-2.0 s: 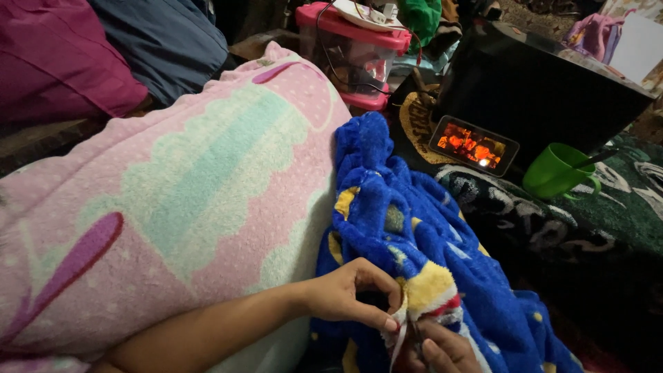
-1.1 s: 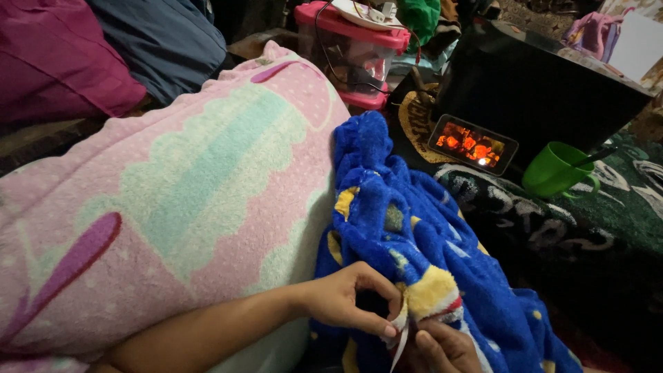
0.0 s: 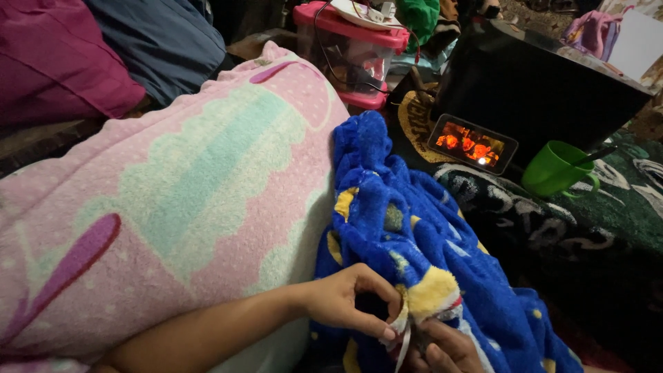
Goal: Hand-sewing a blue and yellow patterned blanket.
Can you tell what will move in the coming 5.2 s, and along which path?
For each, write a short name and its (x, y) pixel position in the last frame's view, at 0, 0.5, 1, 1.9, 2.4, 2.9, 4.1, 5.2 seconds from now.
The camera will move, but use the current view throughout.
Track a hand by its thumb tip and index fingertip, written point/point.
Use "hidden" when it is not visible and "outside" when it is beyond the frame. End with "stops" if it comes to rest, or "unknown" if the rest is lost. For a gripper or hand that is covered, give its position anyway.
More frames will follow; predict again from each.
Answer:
small thread snips: (421, 350) (419, 345) (423, 347) (431, 351) (446, 348) (432, 344) (445, 349) (452, 344)
left hand: (397, 339)/(389, 335) (396, 338)/(388, 333) (406, 300)/(376, 305) (368, 265)/(374, 266) (386, 269)/(381, 263) (377, 275)/(382, 278) (396, 294)/(384, 290) (385, 279)/(368, 262)
right hand: (426, 346)/(394, 333) (424, 344)/(396, 334) (424, 352)/(395, 332) (400, 350)/(401, 342) (403, 331)/(416, 323) (404, 322)/(412, 316) (410, 332)/(408, 327) (406, 331)/(413, 321)

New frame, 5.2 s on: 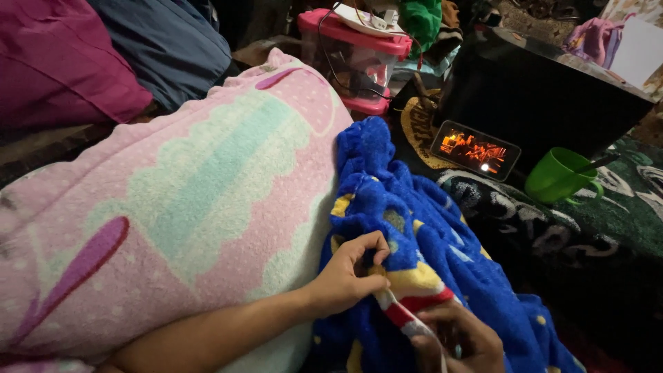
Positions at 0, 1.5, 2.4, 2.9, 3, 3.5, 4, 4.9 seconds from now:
small thread snips: (456, 347) (443, 319) (433, 323) (428, 325) (441, 306) (422, 320) (424, 330) (428, 324)
left hand: (389, 282)/(373, 265) (391, 262)/(384, 280) (398, 298)/(381, 293) (399, 280)/(390, 284) (400, 281)/(391, 282) (403, 285)/(392, 287) (403, 287)/(393, 290) (404, 295)/(396, 295)
right hand: (409, 334)/(417, 324) (415, 308)/(421, 287) (382, 340)/(383, 318) (434, 310)/(397, 291) (446, 287)/(409, 278) (421, 311)/(392, 289) (419, 310)/(393, 308) (428, 313)/(398, 311)

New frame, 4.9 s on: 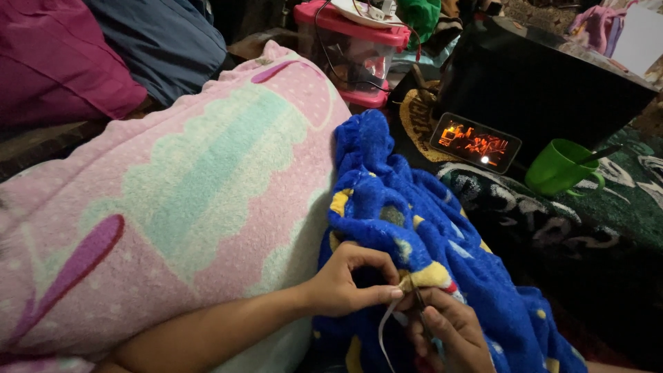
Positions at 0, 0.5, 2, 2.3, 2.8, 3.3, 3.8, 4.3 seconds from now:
right hand: (427, 309)/(398, 307) (430, 314)/(399, 299) (421, 312)/(413, 289) (428, 307)/(418, 288) (423, 310)/(411, 297) (429, 314)/(421, 296) (431, 313)/(420, 296) (428, 310)/(413, 296)

